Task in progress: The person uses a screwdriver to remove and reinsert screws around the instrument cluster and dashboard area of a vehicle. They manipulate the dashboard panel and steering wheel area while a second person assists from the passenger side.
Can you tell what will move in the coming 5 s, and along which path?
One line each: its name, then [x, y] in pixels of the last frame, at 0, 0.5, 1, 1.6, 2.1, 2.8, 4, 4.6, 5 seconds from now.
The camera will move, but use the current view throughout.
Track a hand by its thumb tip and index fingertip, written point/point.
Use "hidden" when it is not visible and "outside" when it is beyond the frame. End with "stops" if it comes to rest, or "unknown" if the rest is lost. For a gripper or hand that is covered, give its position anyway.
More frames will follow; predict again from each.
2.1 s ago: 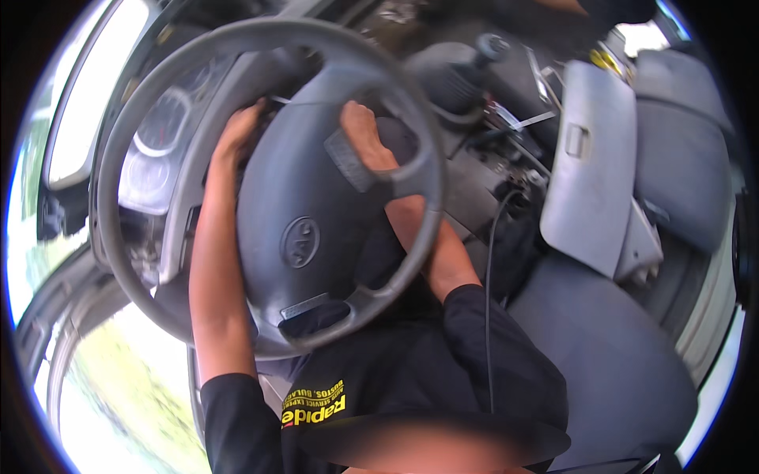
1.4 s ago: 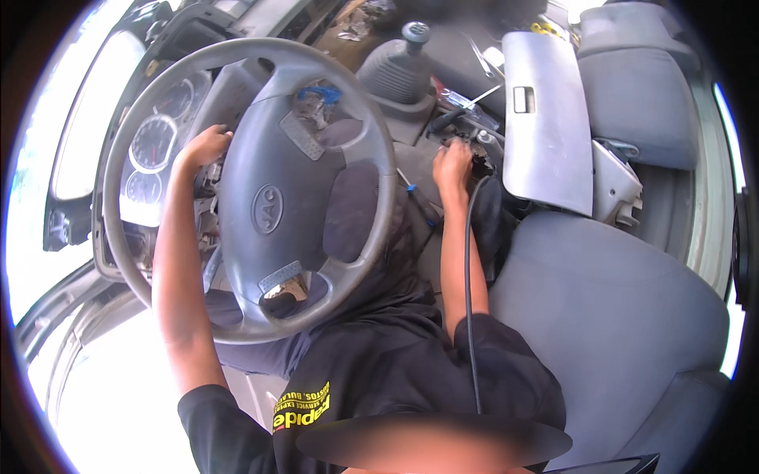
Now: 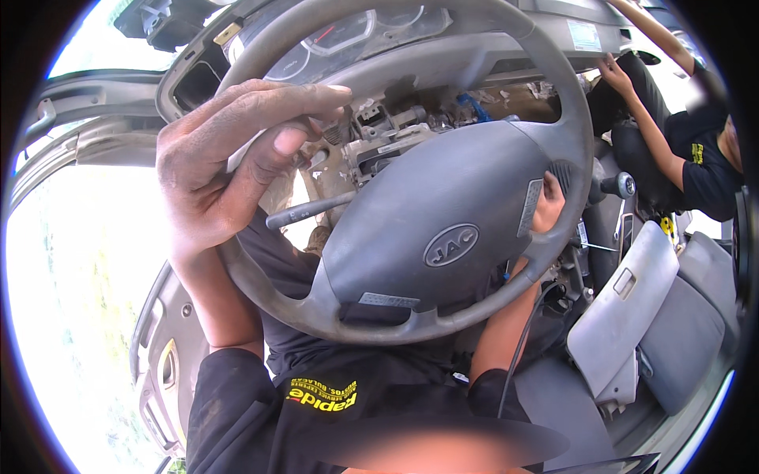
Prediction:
left hand: [311, 134]/[329, 98] [321, 157]/[327, 123] [320, 163]/[316, 148] [347, 168]/[322, 143] [345, 203]/[323, 144] [330, 173]/[328, 151] [353, 175]/[342, 144] [92, 146]/[106, 109] [115, 127]/[137, 105]
right hand: [536, 174]/[533, 171] [433, 92]/[434, 90] [435, 90]/[436, 87] [431, 86]/[436, 83] [428, 86]/[429, 85] [421, 83]/[418, 88] [426, 86]/[427, 93] [548, 173]/[539, 169] [547, 272]/[548, 266]

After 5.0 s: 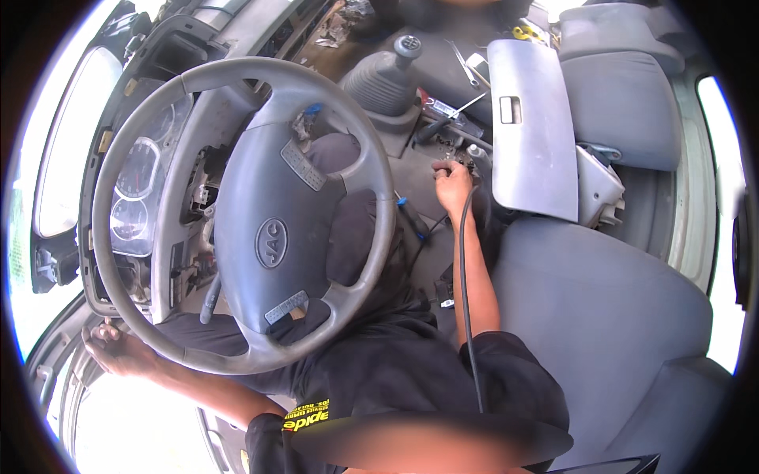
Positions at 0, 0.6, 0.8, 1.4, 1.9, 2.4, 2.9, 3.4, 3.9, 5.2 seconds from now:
black screwdriver with bright blue collar: [402, 204] [402, 204] [402, 204] [402, 204] [402, 204] [402, 204] [402, 204] [402, 204] [402, 204] [392, 144]
dark screwdriver with teal accents: [452, 116] [452, 116] [452, 116] [446, 97] [457, 69] [462, 75] stops
small metal screw: hidden hidden hidden hidden hidden hidden [334, 267] [323, 296] [322, 300] hidden
left hand: [87, 347]/[87, 325] [107, 403]/[101, 381] [105, 398]/[106, 378] [107, 369]/[107, 347] [107, 367]/[112, 347] [111, 382]/[126, 381] [328, 271]/[322, 251] [320, 301]/[309, 288] [323, 306]/[309, 292] [103, 341]/[106, 329]
right hand: [440, 165]/[438, 160] [437, 124]/[439, 137] [436, 126]/[440, 137] [443, 104]/[453, 113] [455, 87]/[466, 80] [419, 138]/[424, 133] [346, 278]/[353, 261] [332, 298]/[329, 285] [335, 296]/[338, 281] [391, 155]/[399, 132]

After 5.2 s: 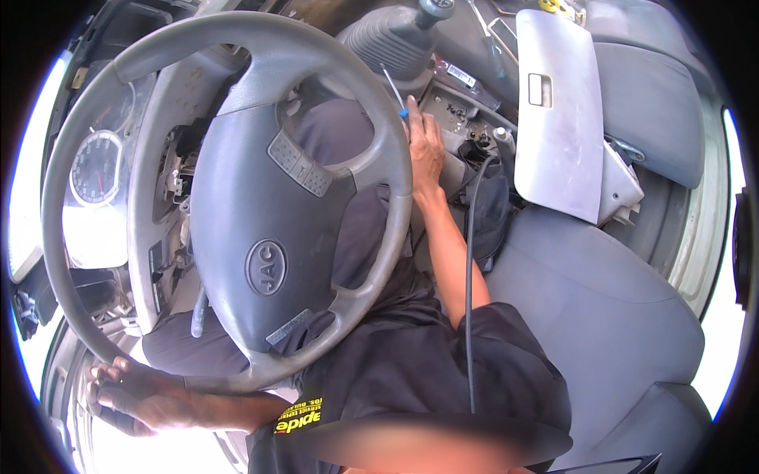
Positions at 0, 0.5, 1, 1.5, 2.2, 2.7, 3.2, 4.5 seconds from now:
black screwdriver with bright blue collar: [404, 114] [339, 93] [291, 83] [289, 79] [290, 71] [288, 72] [286, 74] [299, 47]
small metal screw: hidden hidden hidden hidden hidden hidden [272, 45] [259, 14]
left hand: [102, 397]/[101, 382] [45, 335]/[42, 318] [206, 42]/[209, 35] [268, 40]/[279, 34] [286, 38]/[269, 33] [273, 43]/[259, 35] [277, 54]/[268, 42] [261, 28]/[255, 19]
right hand: [401, 125]/[412, 99] [314, 75]/[311, 53] [287, 91]/[283, 88] [284, 83]/[286, 86] [287, 75]/[290, 73] [287, 75]/[293, 72] [287, 78]/[292, 72] [294, 50]/[293, 53]

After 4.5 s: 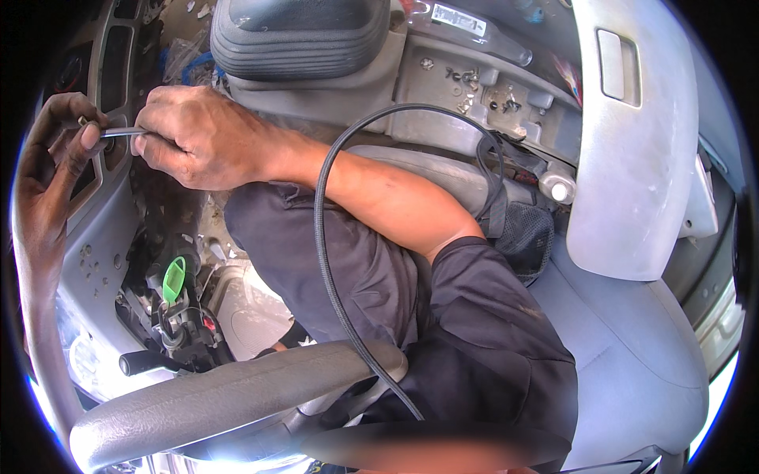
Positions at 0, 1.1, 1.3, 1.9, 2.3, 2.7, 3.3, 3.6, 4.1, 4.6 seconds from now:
black screwdriver with bright blue collar: [148, 132] [146, 126] [149, 122] [149, 124] [151, 126] [152, 89] hidden hidden outside hidden
small metal screw: [84, 121] [94, 125] [95, 119] [94, 123] [97, 126] [59, 279] [95, 442] outside [124, 432] [124, 414]
left hand: [96, 139]/[88, 123] [86, 146]/[82, 133] [87, 142]/[83, 130] [87, 146]/[82, 132] [97, 146]/[90, 133] [83, 135]/[76, 106] unknown
right hand: [139, 155]/[151, 142] [140, 149]/[162, 141] [142, 145]/[165, 139] [143, 146]/[166, 139] [146, 148]/[166, 139] [158, 132]/[154, 116] unknown

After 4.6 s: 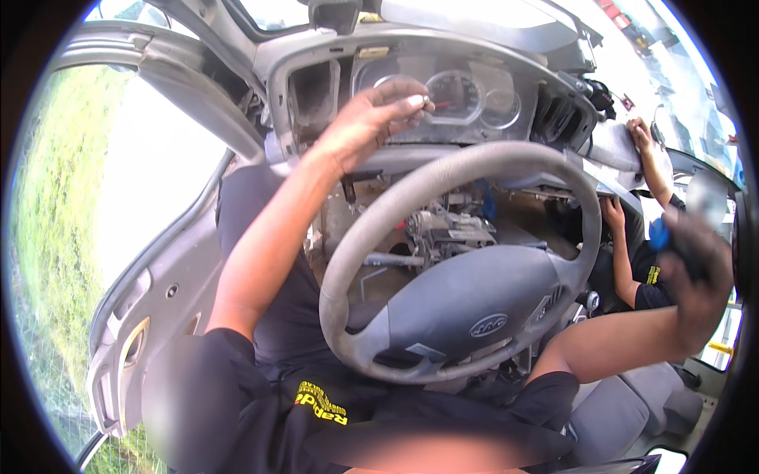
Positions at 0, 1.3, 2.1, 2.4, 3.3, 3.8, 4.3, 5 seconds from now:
black screwdriver with bright blue collar: [661, 235] [480, 65] [477, 71] [459, 77] [464, 91] [460, 96] [456, 101] [459, 109]
small metal screw: [427, 103] [409, 97] [412, 102] [412, 106] [404, 120] [404, 126] [404, 132] [404, 133]
left hand: [417, 100]/[422, 94] [401, 94]/[409, 92] [409, 105]/[414, 99] [412, 113]/[416, 100] [401, 129]/[413, 113] [399, 133]/[410, 119] [400, 139]/[411, 126] [402, 140]/[413, 126]
right hand: [658, 257]/[658, 207] [518, 57]/[532, 33] [510, 56]/[524, 37] [501, 75]/[503, 46] [514, 93]/[499, 61] [507, 99]/[496, 72] [502, 105]/[491, 83] [515, 109]/[497, 93]

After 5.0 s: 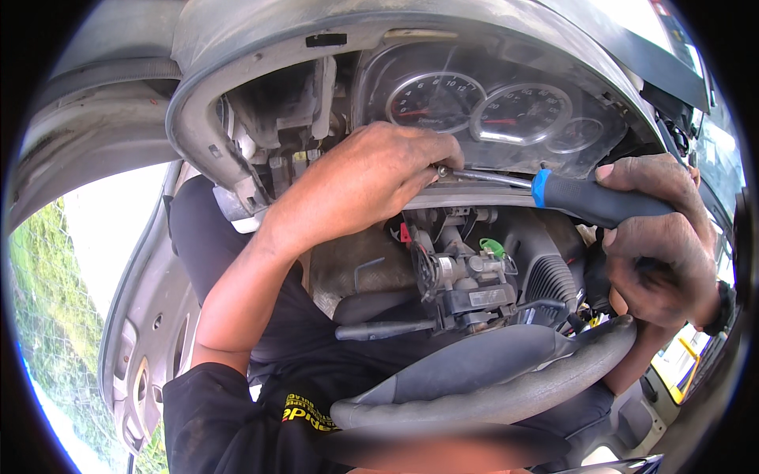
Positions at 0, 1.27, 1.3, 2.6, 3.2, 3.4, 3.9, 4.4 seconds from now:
black screwdriver with bright blue collar: [550, 190] [514, 185] [513, 184] [495, 177] [480, 177] [474, 178] [463, 173] [467, 166]
small metal screw: [442, 172] [426, 175] [425, 175] hidden [411, 171] stops
left hand: [435, 177]/[457, 157] [395, 193]/[415, 161] [395, 195]/[415, 164] [405, 204]/[411, 172] [351, 166]/[347, 167] [377, 163]/[349, 174] [384, 145]/[350, 171] [385, 152]/[349, 173]
right hand: [624, 237]/[625, 233] [564, 218]/[570, 177] [560, 219]/[566, 178] [545, 216]/[542, 171] [531, 220]/[517, 175] [529, 227]/[512, 174] [520, 226]/[505, 173] [524, 207]/[518, 145]

